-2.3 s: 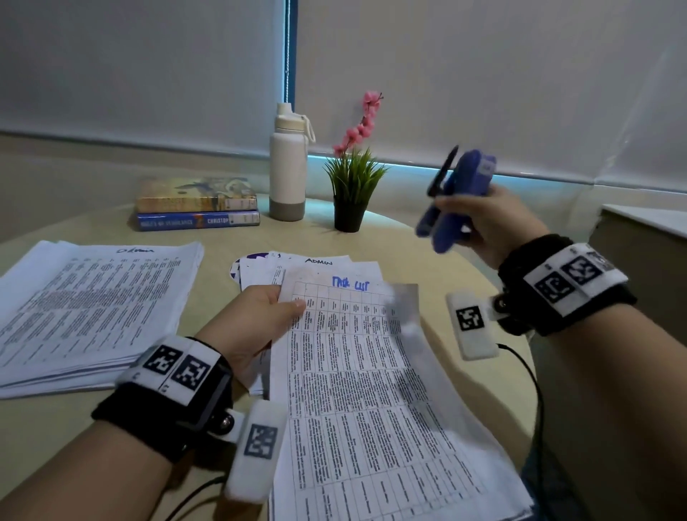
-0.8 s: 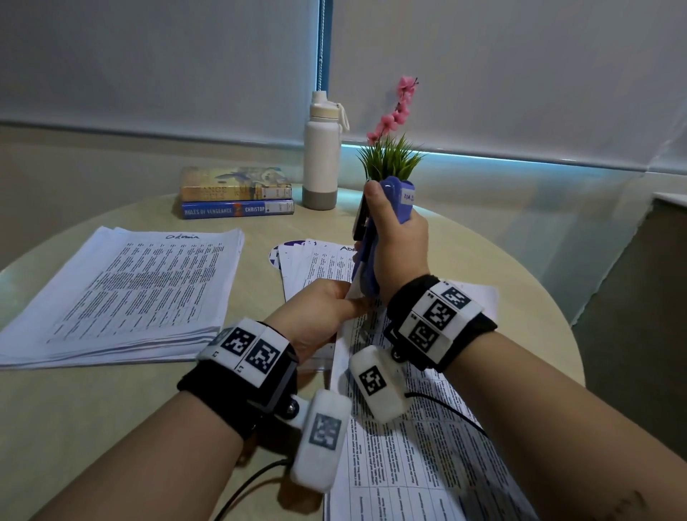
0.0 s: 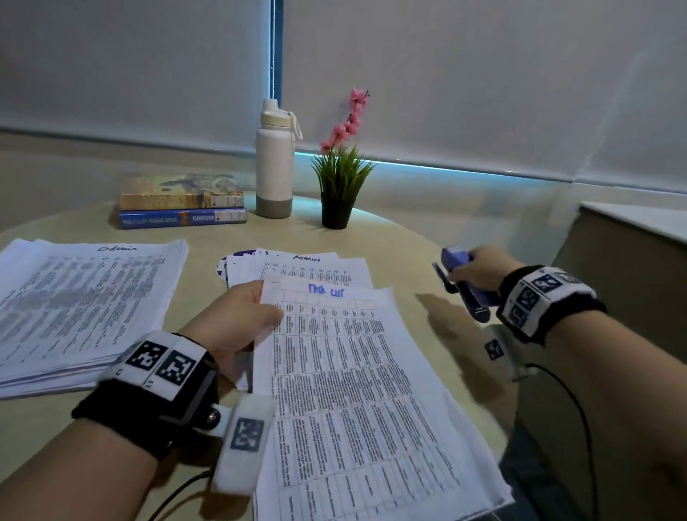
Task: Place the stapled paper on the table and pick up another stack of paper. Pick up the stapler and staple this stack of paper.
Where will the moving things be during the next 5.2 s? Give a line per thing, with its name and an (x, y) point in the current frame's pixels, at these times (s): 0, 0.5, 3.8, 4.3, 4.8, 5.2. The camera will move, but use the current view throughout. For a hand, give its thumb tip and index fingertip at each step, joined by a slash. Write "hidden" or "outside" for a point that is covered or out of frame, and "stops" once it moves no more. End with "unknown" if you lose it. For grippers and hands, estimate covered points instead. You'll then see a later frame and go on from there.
blue stapler: (464, 281) (463, 309) stops
paper set headed Task List: (360, 397) (355, 392) (50, 301) stops
paper set headed ADMIN: (295, 269) (295, 269) hidden (386, 344) (375, 335) (353, 350)
right hand: (453, 279)/(464, 279) (442, 271)/(464, 260) unknown

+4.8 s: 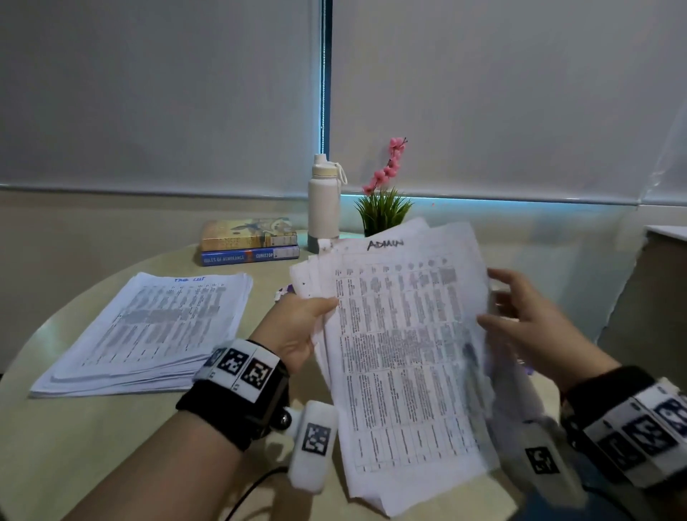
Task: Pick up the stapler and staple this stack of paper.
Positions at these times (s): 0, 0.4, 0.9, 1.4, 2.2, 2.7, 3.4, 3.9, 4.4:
blue stapler: (502, 341) (502, 341) (461, 272) (351, 302) (343, 291) (341, 294) (353, 281) (497, 343) (503, 324)
paper set headed ADMIN: (408, 360) (390, 373) (391, 384) (393, 394) (386, 391) (382, 396) (390, 397) (351, 292) (401, 330)
left hand: (335, 306)/(344, 297) (325, 323)/(336, 315) (327, 327)/(337, 318) (329, 324)/(339, 315) (330, 321)/(338, 313) (332, 324)/(337, 316) (338, 326)/(343, 316) (298, 280)/(311, 269) (265, 252)/(235, 213)
right hand: (478, 318)/(480, 272) (490, 325)/(502, 303) (463, 275)/(454, 251) (368, 302)/(332, 262) (365, 305)/(330, 266) (352, 303)/(327, 261) (350, 284)/(353, 251) (484, 340)/(473, 334) (510, 340)/(495, 320)

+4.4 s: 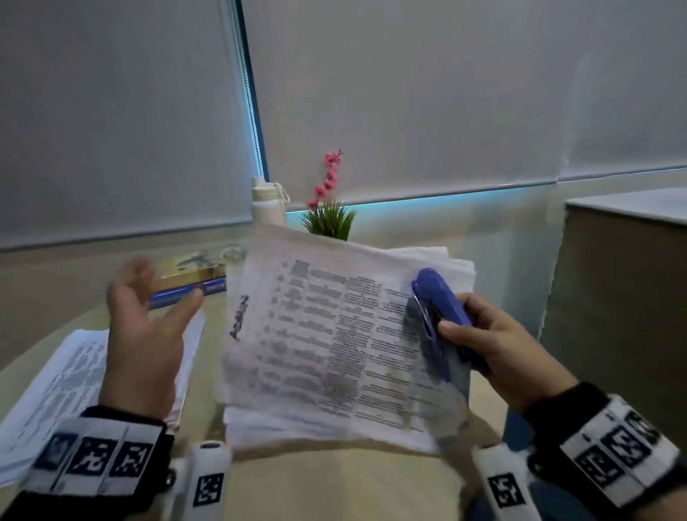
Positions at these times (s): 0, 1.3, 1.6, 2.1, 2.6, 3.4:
blue stapler: (442, 317) (360, 325) (359, 319) (346, 317) (336, 316) (323, 310)
paper set headed ADMIN: (343, 344) (356, 437) (348, 439) (346, 434) stops
left hand: (197, 290)/(157, 256) (328, 366)/(335, 355) (326, 364)/(333, 355) (323, 361)/(329, 351) (322, 353)/(327, 345) (317, 350)/(324, 339)
right hand: (438, 335)/(431, 316) (373, 326)/(353, 309) (373, 320)/(352, 303) (361, 320)/(339, 299) (351, 325)/(337, 305) (334, 323)/(327, 303)

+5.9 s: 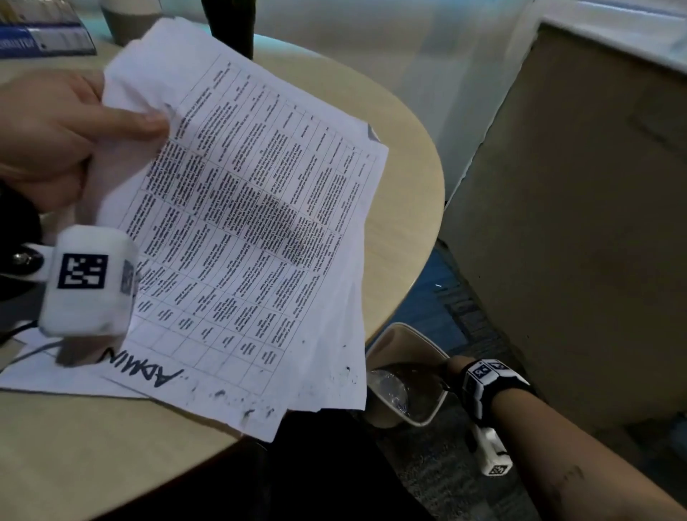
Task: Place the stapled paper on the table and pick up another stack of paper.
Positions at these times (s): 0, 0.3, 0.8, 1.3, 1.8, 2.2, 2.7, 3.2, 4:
blue stapler: hidden (446, 356) (489, 65) (383, 100) (394, 114) stops
paper set headed ADMIN: hidden (232, 229) (238, 237) (228, 222) (228, 212) (249, 127) outside (189, 9) outside

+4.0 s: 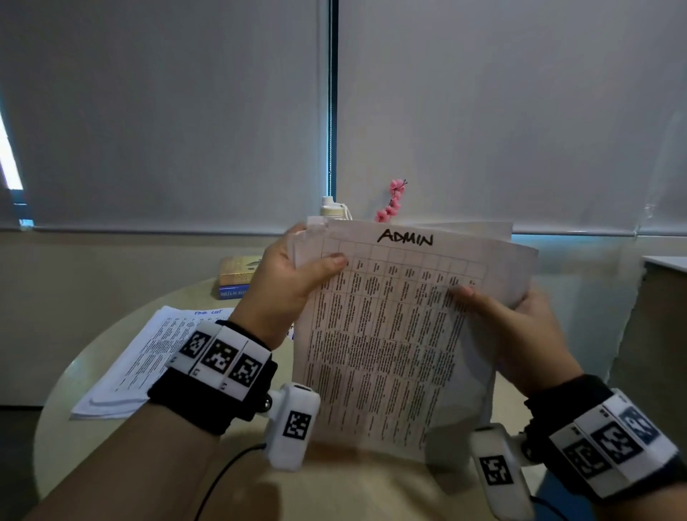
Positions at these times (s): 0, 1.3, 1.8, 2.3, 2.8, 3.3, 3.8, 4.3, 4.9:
blue stapler: (497, 356) (497, 356) (497, 356) (497, 356) (497, 356) (497, 356) (497, 356) (435, 295) (343, 301)
paper set headed ADMIN: (399, 338) (398, 343) (395, 331) (392, 330) (395, 350) (391, 401) (383, 425) (384, 423) (376, 446)
left hand: (345, 257)/(341, 241) (351, 241)/(339, 226) (343, 264)/(351, 256) (348, 277)/(351, 269) (346, 288)/(354, 288) (337, 326)/(354, 324) (335, 357)/(347, 359) (339, 359)/(351, 358) (342, 352)/(353, 353)
right hand: (459, 290)/(456, 267) (457, 281)/(450, 268) (452, 292)/(448, 277) (438, 310)/(434, 291) (440, 356)/(432, 336) (424, 397)/(435, 381) (486, 336)/(509, 346) (430, 298)/(435, 282) (336, 272)/(341, 282)

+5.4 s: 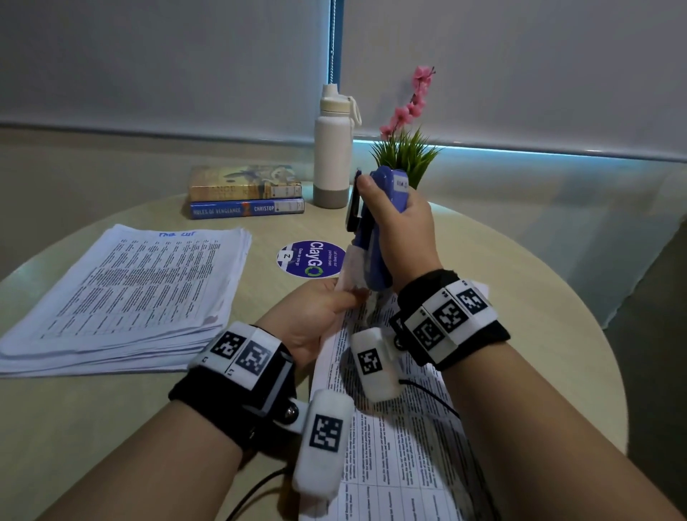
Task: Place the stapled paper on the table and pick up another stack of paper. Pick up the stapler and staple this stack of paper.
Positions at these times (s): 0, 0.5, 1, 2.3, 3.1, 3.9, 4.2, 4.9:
blue stapler: (378, 228) (402, 209) (556, 272) hidden (549, 315) (549, 315) (549, 315) hidden
paper set headed ADMIN: (397, 424) (395, 418) (397, 385) (481, 311) hidden hidden hidden (405, 257)
thick pile of printed papers: (102, 363) (102, 363) (102, 363) (102, 363) (102, 363) hidden hidden (410, 266)
left hand: (359, 302)/(377, 307) (360, 305)/(378, 308) (343, 293)/(356, 285) (375, 316)/(382, 280) unknown
right hand: (358, 176)/(366, 195) (386, 154)/(390, 174) (523, 268)/(552, 264) (552, 329)/(548, 297) unknown

